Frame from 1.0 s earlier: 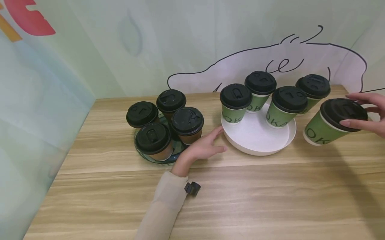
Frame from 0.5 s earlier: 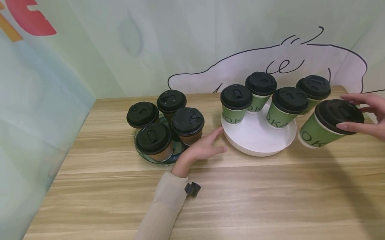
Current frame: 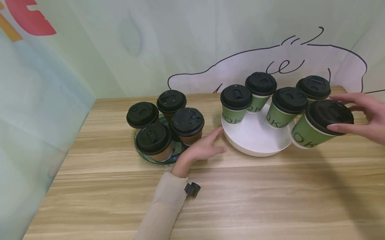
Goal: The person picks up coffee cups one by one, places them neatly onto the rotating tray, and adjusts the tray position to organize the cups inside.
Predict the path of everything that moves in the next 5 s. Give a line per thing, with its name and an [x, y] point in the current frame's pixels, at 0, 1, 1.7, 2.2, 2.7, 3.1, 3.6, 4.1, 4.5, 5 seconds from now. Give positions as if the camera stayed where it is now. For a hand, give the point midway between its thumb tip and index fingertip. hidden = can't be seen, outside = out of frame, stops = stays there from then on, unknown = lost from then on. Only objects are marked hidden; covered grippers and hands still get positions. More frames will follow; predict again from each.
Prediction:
green coffee cup with black lid: [321, 124] [301, 125] [286, 124] [277, 124] [270, 125] [265, 126] [258, 127] [253, 128] stops
right hand: [318, 111] [300, 116] [283, 115] [273, 116] [266, 117] [260, 118] [252, 120] [247, 121] stops

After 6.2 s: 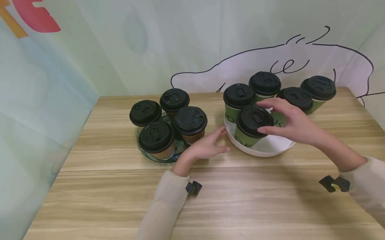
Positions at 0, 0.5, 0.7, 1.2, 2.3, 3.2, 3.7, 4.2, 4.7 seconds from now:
green coffee cup with black lid: [253, 127] [247, 122] [245, 121] hidden [240, 113] [239, 110] stops
green coffee cup with black lid: [239, 103] [241, 96] [242, 95] hidden [250, 89] [254, 89] stops
green coffee cup with black lid: [265, 89] [269, 91] [271, 92] hidden [281, 95] [284, 96] stops
green coffee cup with black lid: [292, 104] [290, 114] [292, 114] hidden [293, 121] [291, 124] stops
right hand: [252, 119] [270, 105] [279, 101] [297, 92] [316, 84] [316, 83] [315, 83] [314, 83] [311, 83]

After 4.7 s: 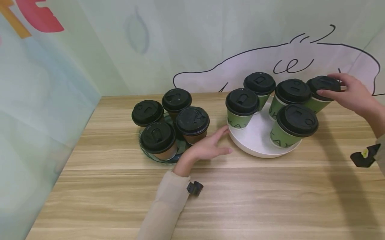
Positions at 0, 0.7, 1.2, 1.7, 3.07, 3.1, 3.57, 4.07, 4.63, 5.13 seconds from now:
green coffee cup with black lid: [322, 93] [322, 93] [322, 94] [323, 95] [333, 107] [334, 107] [340, 111] [344, 118] [348, 110] hidden
right hand: [315, 83] [314, 84] [315, 84] [317, 85] [332, 91] [332, 91] [341, 94] [346, 100] [351, 92] unknown

